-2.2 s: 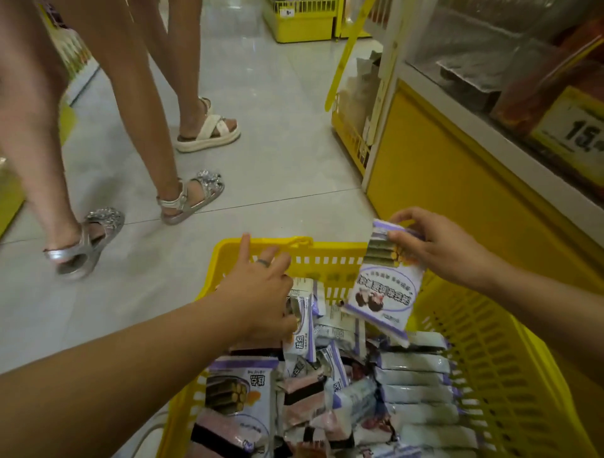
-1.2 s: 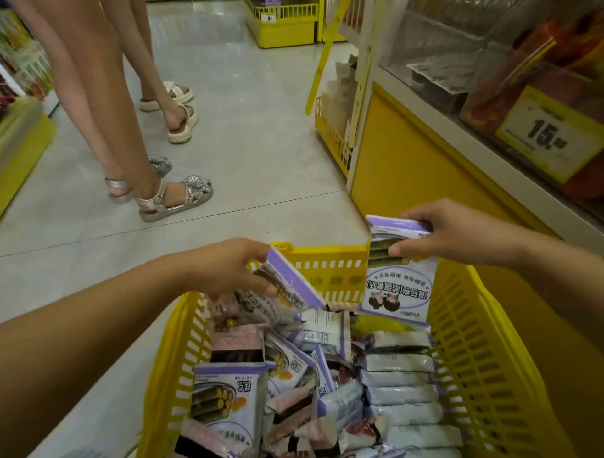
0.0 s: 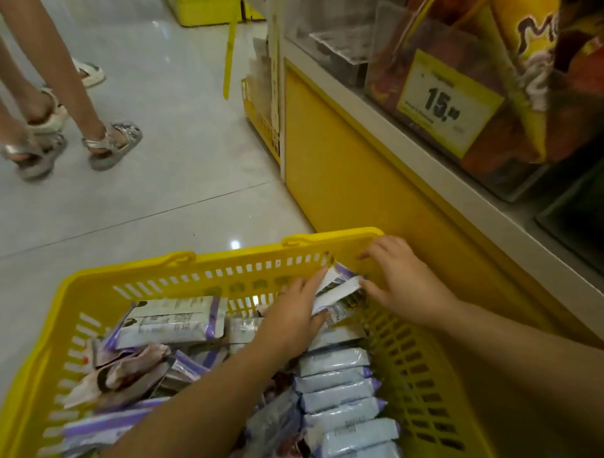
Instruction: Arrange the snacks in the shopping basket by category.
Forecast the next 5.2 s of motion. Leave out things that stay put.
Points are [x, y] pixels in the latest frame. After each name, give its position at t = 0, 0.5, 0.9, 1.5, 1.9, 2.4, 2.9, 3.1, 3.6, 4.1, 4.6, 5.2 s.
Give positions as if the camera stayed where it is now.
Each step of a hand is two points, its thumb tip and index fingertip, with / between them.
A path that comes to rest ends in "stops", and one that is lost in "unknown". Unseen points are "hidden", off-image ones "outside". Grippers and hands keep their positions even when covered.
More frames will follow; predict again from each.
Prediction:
white and purple seaweed roll packet: [332, 279] [327, 303] [340, 299] [325, 305] [325, 305] [325, 305] [325, 305] [325, 305] [325, 305] hidden hidden hidden
white and purple seaweed roll packet: [337, 296] [338, 318] [344, 314] hidden hidden hidden hidden hidden hidden hidden hidden hidden
white and purple seaweed roll packet: [170, 321] [170, 321] [170, 321] [170, 321] [156, 329] [149, 332] [153, 324] [149, 330] [150, 327] [290, 307] [321, 313] [322, 319]
white and purple seaweed roll packet: [106, 432] [106, 432] [106, 432] [106, 432] [106, 432] outside [65, 442] [27, 408] [25, 386] [150, 344] [261, 337] [249, 332]
left hand: [332, 308]/[326, 258] [334, 330]/[328, 288] [335, 316]/[337, 287] [188, 310]/[197, 298] [183, 441]/[175, 397] outside/[163, 380] [84, 433]/[95, 375] [42, 398]/[57, 342] [38, 377]/[46, 324] [160, 328]/[157, 297] [263, 319]/[238, 300] [249, 312]/[231, 300]
right hand: [357, 277]/[354, 255] [355, 285]/[353, 270] [352, 286]/[351, 274] [225, 339]/[228, 304] [194, 309]/[223, 313] [184, 314]/[193, 322] [180, 313]/[182, 321] [181, 318]/[176, 325] [173, 310]/[176, 317] [307, 299]/[304, 289] [327, 306]/[335, 256] [325, 308]/[303, 283]

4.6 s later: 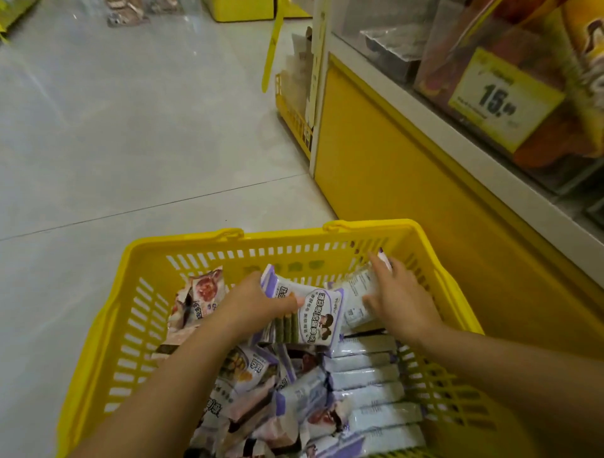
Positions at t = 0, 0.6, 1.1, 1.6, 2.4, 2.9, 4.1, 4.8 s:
white and purple seaweed roll packet: [302, 312] [293, 305] [295, 308] [368, 360] [373, 349] stops
white and purple seaweed roll packet: [236, 378] [236, 378] [236, 378] [236, 378] [236, 378] [278, 317] hidden hidden
white and purple seaweed roll packet: hidden hidden hidden hidden hidden [219, 381] [404, 404] [390, 420]
left hand: [304, 296]/[276, 279] [292, 288]/[271, 278] [292, 288]/[287, 296] [354, 333]/[314, 314] [235, 325]/[235, 304] [213, 358]/[230, 321] [387, 395]/[396, 377] outside/[332, 395]
right hand: [361, 292]/[370, 245] [356, 294]/[336, 270] [354, 316]/[353, 270] [369, 343]/[349, 311] [242, 364]/[242, 315] [287, 303]/[282, 267] [427, 324]/[398, 310] [392, 363]/[397, 363]

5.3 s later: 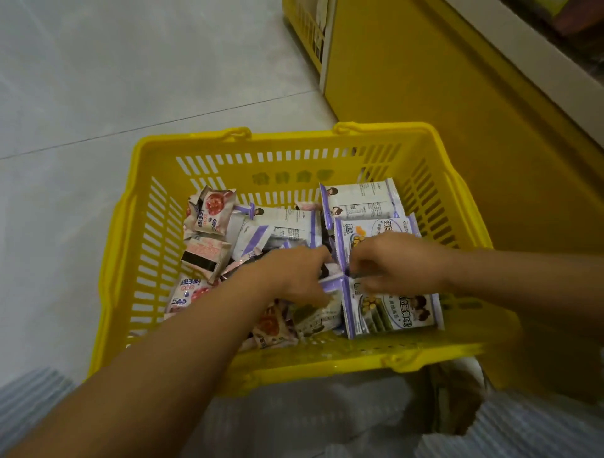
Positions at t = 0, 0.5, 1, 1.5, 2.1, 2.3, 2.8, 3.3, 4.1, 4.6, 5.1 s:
white and purple seaweed roll packet: [321, 307] [321, 217] [350, 206] [365, 188] stops
small pink cookie packet: hidden [300, 155] [256, 171] [192, 188] [147, 159] [143, 160] [217, 219] [227, 219] stops
white and purple seaweed roll packet: [251, 240] [251, 240] [251, 240] [251, 240] [227, 231] [218, 224] [371, 237] [408, 256] [391, 304] [412, 304] [400, 303]
white and purple seaweed roll packet: hidden hidden hidden hidden hidden [231, 232] [404, 217] [457, 235] [412, 224] [374, 237] [392, 219]
left hand: [330, 299]/[331, 256] [319, 174]/[310, 148] [258, 157]/[251, 145] [202, 170]/[197, 160] [150, 140]/[143, 126] [154, 145]/[147, 127] [213, 204]/[217, 175] [391, 234]/[396, 202] [356, 296]/[353, 267] [383, 308]/[383, 267] [310, 224]/[311, 198]
right hand: [358, 285]/[356, 273] [321, 206]/[319, 187] [346, 229]/[317, 194] [270, 232]/[263, 202] [207, 214]/[232, 201] [218, 198]/[236, 197] [360, 218]/[362, 205] [406, 230]/[389, 217] [381, 224]/[361, 193] [367, 258]/[340, 233] [328, 279]/[311, 226]

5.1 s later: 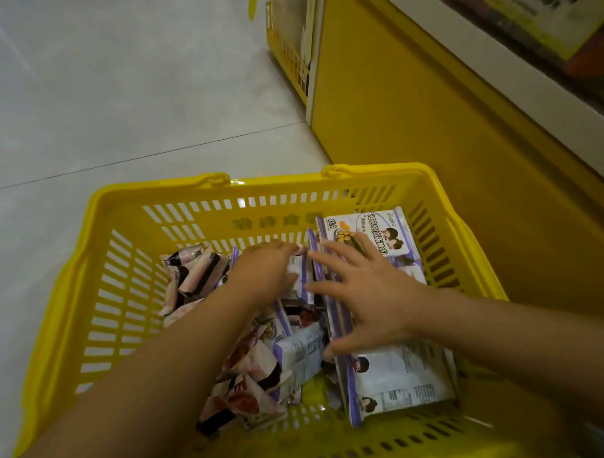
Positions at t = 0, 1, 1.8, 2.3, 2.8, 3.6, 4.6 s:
white and purple seaweed roll packet: [283, 279] [268, 278] [385, 235] [378, 232] stops
small pink cookie packet: hidden [303, 287] [303, 287] [303, 287] [298, 286] [302, 287] [249, 238]
left hand: [299, 271]/[300, 241] [257, 306]/[247, 270] [375, 212]/[373, 181] [330, 218]/[329, 239] [296, 279]/[288, 241] [314, 295]/[302, 244] [232, 247]/[251, 220]
right hand: [321, 349]/[301, 278] [342, 360]/[319, 303] [401, 236]/[391, 207] [358, 270]/[333, 215] [349, 268]/[333, 215] [339, 274]/[318, 238] [317, 282]/[303, 249]

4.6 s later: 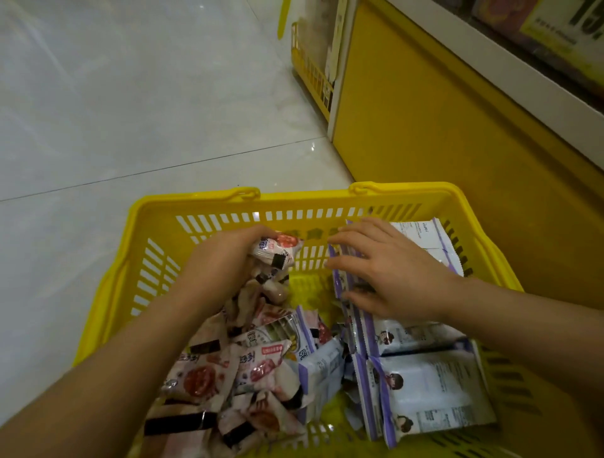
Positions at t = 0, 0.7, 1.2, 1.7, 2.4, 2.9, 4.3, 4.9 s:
white and purple seaweed roll packet: [321, 376] [321, 376] [307, 382] [293, 345] [434, 317] [419, 315] stops
white and purple seaweed roll packet: [278, 335] [278, 335] [292, 346] [267, 312] [353, 335] [444, 398] stops
small pink cookie packet: [277, 250] [232, 272] [222, 273] stops
left hand: [260, 258]/[279, 233] [235, 307]/[250, 255] [270, 346]/[284, 319] [248, 327]/[252, 317] [376, 321]/[368, 294] [420, 314]/[394, 263] [189, 446]/[222, 390] [201, 418]/[227, 375]
right hand: [343, 296]/[330, 263] [308, 385]/[273, 319] [297, 391]/[267, 328] [294, 346]/[263, 279] [414, 289]/[381, 253] [465, 339]/[433, 297] [296, 387]/[278, 336] [303, 377]/[297, 302]

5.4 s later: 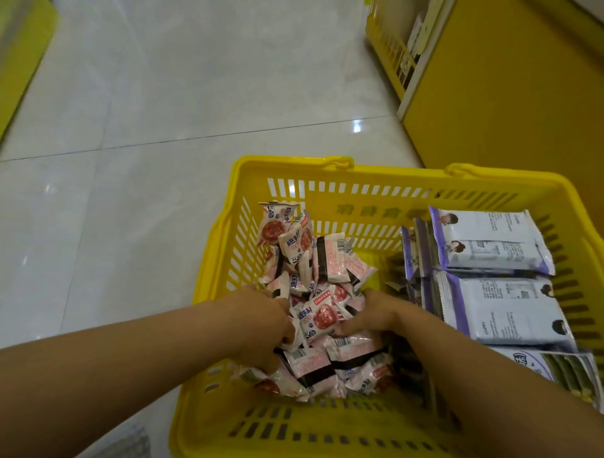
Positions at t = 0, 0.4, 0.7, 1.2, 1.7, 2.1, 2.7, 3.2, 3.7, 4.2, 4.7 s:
small pink cookie packet: [319, 314] [319, 315] [331, 312] [302, 218] [277, 243] stops
small pink cookie packet: [255, 375] [255, 371] [251, 369] [279, 347] stops
small pink cookie packet: [332, 259] [332, 259] [332, 259] [332, 259] [338, 261] [339, 263] [282, 301] hidden hidden hidden hidden
small pink cookie packet: hidden hidden hidden hidden hidden hidden hidden [325, 298] [329, 299] [371, 260] [303, 233]
left hand: [279, 361]/[293, 334] [282, 360]/[293, 334] [288, 350]/[293, 328] [326, 257]/[339, 237] [286, 306]/[308, 279] [293, 301]/[309, 281] [291, 233]/[302, 221] [292, 309]/[310, 285] [291, 307]/[310, 284] [292, 308]/[310, 284] [288, 303]/[304, 285]
right hand: [330, 333]/[353, 300] [323, 318]/[335, 299] [346, 305]/[351, 294] [290, 288]/[277, 284] [339, 271]/[363, 244] [327, 270]/[345, 261] [277, 306]/[286, 267] [349, 285]/[358, 255] [337, 293]/[344, 289] [371, 245]/[381, 240] [302, 223]/[314, 216]

